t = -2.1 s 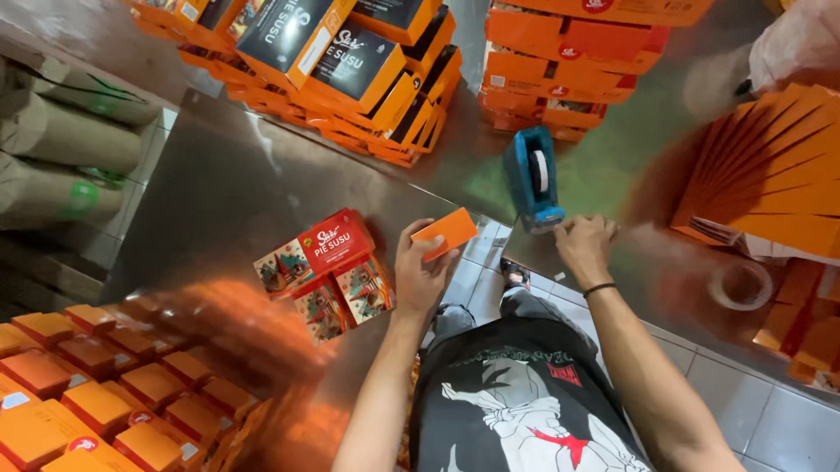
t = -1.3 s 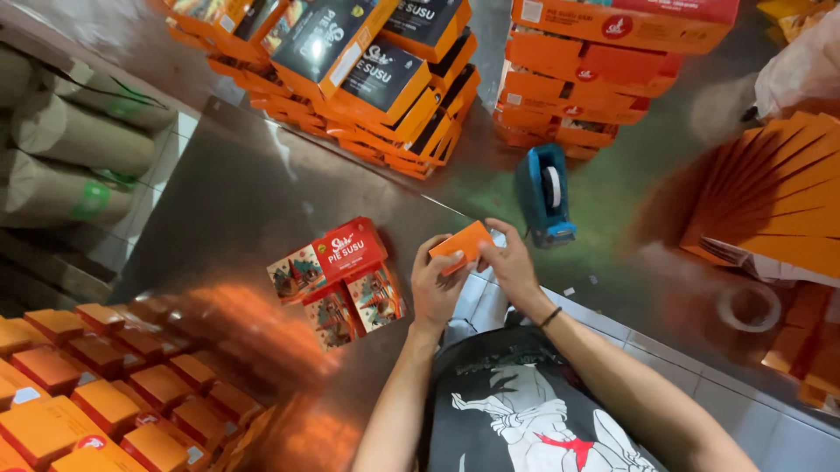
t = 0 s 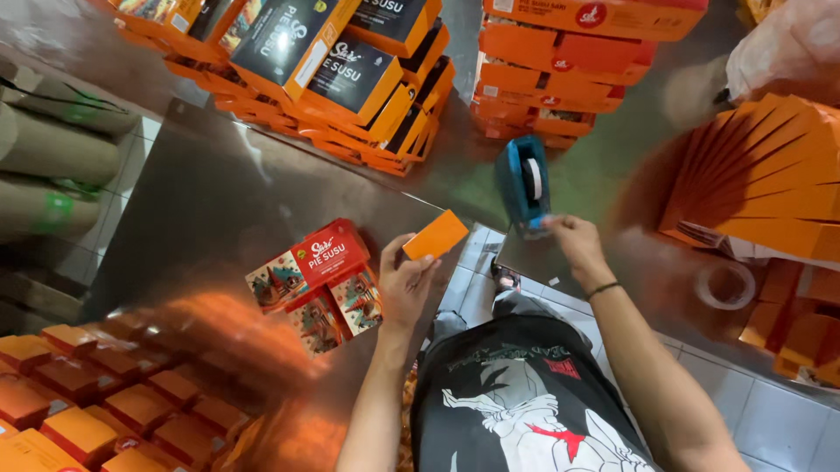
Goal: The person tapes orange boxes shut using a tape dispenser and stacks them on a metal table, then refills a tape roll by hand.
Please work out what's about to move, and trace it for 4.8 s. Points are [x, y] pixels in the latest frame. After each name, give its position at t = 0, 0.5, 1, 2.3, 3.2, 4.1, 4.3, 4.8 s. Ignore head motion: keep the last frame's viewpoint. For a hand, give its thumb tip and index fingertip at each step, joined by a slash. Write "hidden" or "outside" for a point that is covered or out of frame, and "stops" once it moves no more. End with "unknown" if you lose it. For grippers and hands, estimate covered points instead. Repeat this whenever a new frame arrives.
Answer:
red and orange Pie Susu box: [436, 237] [432, 250] [434, 250] [332, 315] [337, 311] stops
red and orange Pie Susu box: [593, 13] [593, 13] [593, 13] hidden outside [478, 259] [460, 244] [458, 241]
left hand: [436, 267]/[431, 264] [428, 288]/[427, 286] [434, 290]/[431, 289] [275, 351]/[275, 341] [319, 340]/[314, 341] [466, 287]/[472, 272] [461, 264]/[460, 262] [461, 264]/[460, 260]
right hand: [545, 226]/[547, 229] [514, 264]/[509, 240] [434, 275]/[443, 235] [381, 314]/[390, 296] [568, 35]/outside [558, 212]/[559, 207] [553, 210]/[556, 211] [548, 234]/[550, 237]

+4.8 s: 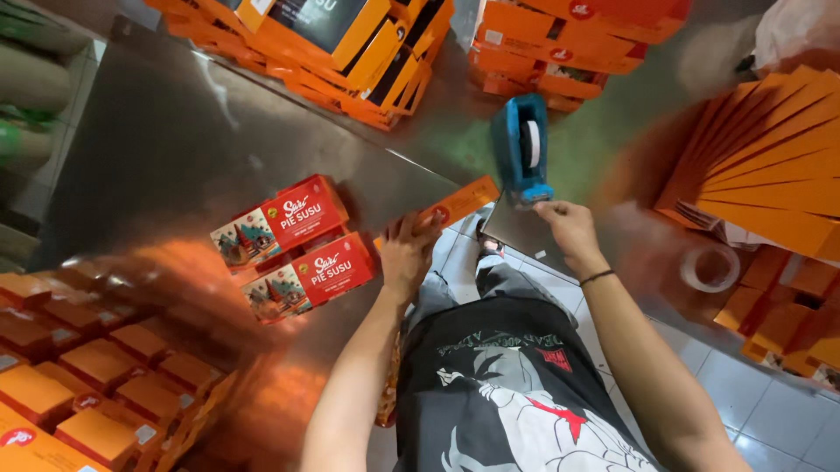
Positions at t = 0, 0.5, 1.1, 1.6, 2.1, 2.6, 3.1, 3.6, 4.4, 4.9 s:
red and orange Pie Susu box: [440, 214] [437, 217] [444, 206] [440, 218] [437, 207] [445, 215] [426, 207] [452, 197] [420, 207] [434, 219]
left hand: [441, 237]/[440, 233] [435, 238]/[431, 237] [428, 241]/[408, 231] [450, 249]/[447, 229] [448, 232]/[444, 217] [460, 245]/[458, 238] [381, 232]/[366, 219] [456, 231]/[446, 204] [429, 234]/[421, 218] [435, 260]/[432, 252]
right hand: [537, 209]/[539, 211] [442, 239]/[452, 241] [453, 215]/[480, 197] [541, 177]/[539, 187] [533, 208]/[537, 210] [472, 229]/[494, 197] [478, 208]/[480, 209] [499, 200]/[489, 206] [535, 211]/[544, 213] [446, 251]/[482, 192]

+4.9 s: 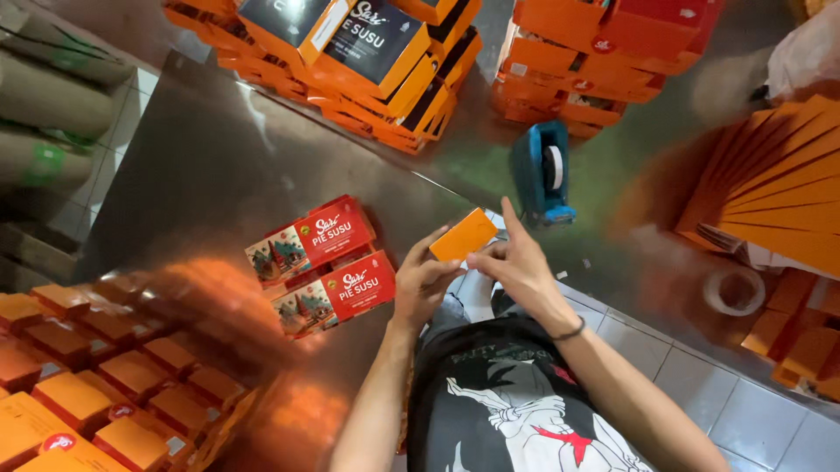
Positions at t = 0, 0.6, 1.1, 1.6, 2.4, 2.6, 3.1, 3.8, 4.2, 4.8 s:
red and orange Pie Susu box: [463, 237] [478, 261] [321, 270] [294, 280] stops
red and orange Pie Susu box: hidden hidden hidden hidden outside [601, 154] [479, 260] [469, 228] [469, 227] [479, 217]
left hand: [466, 276]/[465, 268] [472, 304]/[469, 299] [359, 298]/[284, 282] [319, 292]/[264, 294] [321, 284]/[254, 287] [460, 280]/[441, 254] [477, 286]/[482, 271] [469, 250]/[470, 245] [467, 251]/[462, 253] [458, 255]/[442, 244]
right hand: [477, 268]/[511, 213] [496, 226]/[458, 241] [337, 287]/[331, 252] [484, 158]/[478, 165] outside [610, 203]/[587, 145] [560, 209]/[564, 206] [567, 241]/[569, 246] [472, 244]/[495, 255] [492, 227]/[505, 219]

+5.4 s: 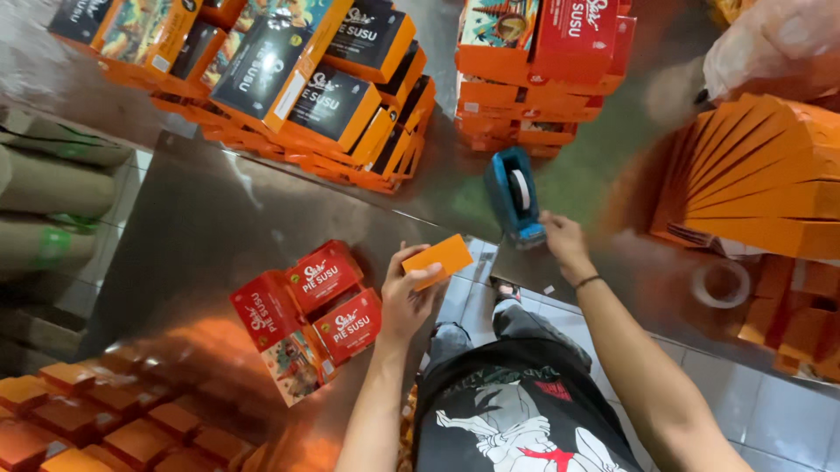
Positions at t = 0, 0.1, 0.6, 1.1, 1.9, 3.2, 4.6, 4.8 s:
red and orange Pie Susu box: [437, 260] [437, 259] [432, 257] [439, 263] [448, 240] [428, 258] [329, 308] [328, 304]
left hand: [446, 281]/[442, 267] [443, 280]/[441, 269] [447, 278]/[439, 265] [456, 286]/[451, 279] [417, 287]/[368, 272] [432, 291]/[433, 282] [310, 353]/[265, 345] [311, 355]/[267, 345]
right hand: [540, 211]/[540, 218] [526, 218]/[528, 224] [543, 252]/[549, 251] [463, 271]/[483, 239] [482, 257]/[493, 227] [505, 276]/[504, 245] [340, 312]/[349, 277] [338, 307]/[349, 276]

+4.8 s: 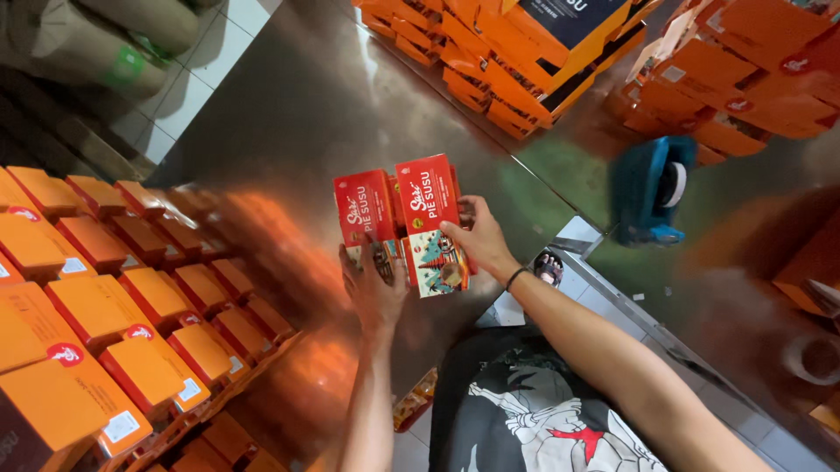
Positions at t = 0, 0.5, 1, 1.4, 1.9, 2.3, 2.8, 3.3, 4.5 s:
red and orange Pie Susu box: outside outside outside [778, 147] [622, 238] [595, 216] [590, 212] [580, 210] [632, 214]
left hand: [400, 269]/[364, 242] [377, 274]/[367, 268] [487, 265]/[492, 261] [693, 230]/[624, 180] [584, 266]/[599, 239] [577, 235]/[575, 234] [565, 238]/[567, 236] [566, 241]/[558, 232] [603, 241]/[606, 228]
right hand: [442, 232]/[459, 205] [632, 129]/[626, 127] outside [768, 250]/[802, 240] [687, 245]/[687, 228] [668, 231]/[665, 238] [624, 266]/[623, 262] [560, 225]/[574, 244] [666, 219]/[663, 224]

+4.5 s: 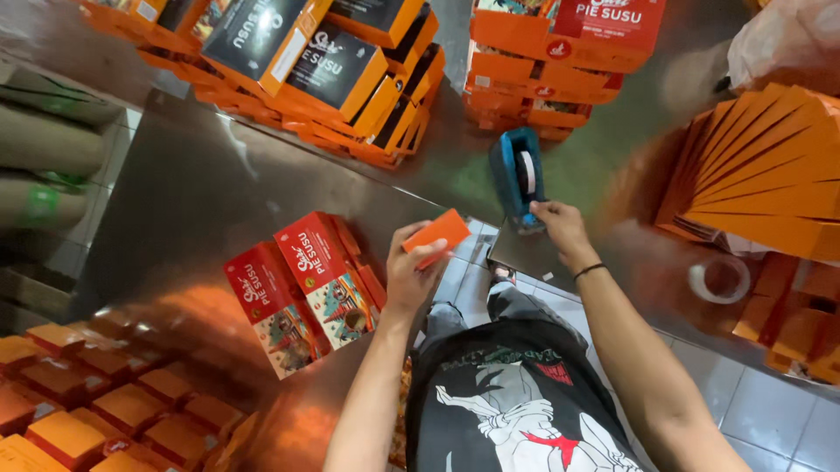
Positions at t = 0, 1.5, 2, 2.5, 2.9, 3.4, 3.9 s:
left hand: [449, 259]/[444, 248] [365, 265]/[351, 254] [444, 268]/[439, 247] [439, 255]/[432, 250] [438, 254]/[429, 247] [435, 255]/[426, 247] [439, 277]/[435, 278]
right hand: [529, 207]/[533, 211] [486, 224]/[488, 223] [489, 229]/[483, 217] [538, 229]/[538, 238] [537, 237]/[538, 242] [553, 241]/[568, 241] [438, 267]/[443, 280]

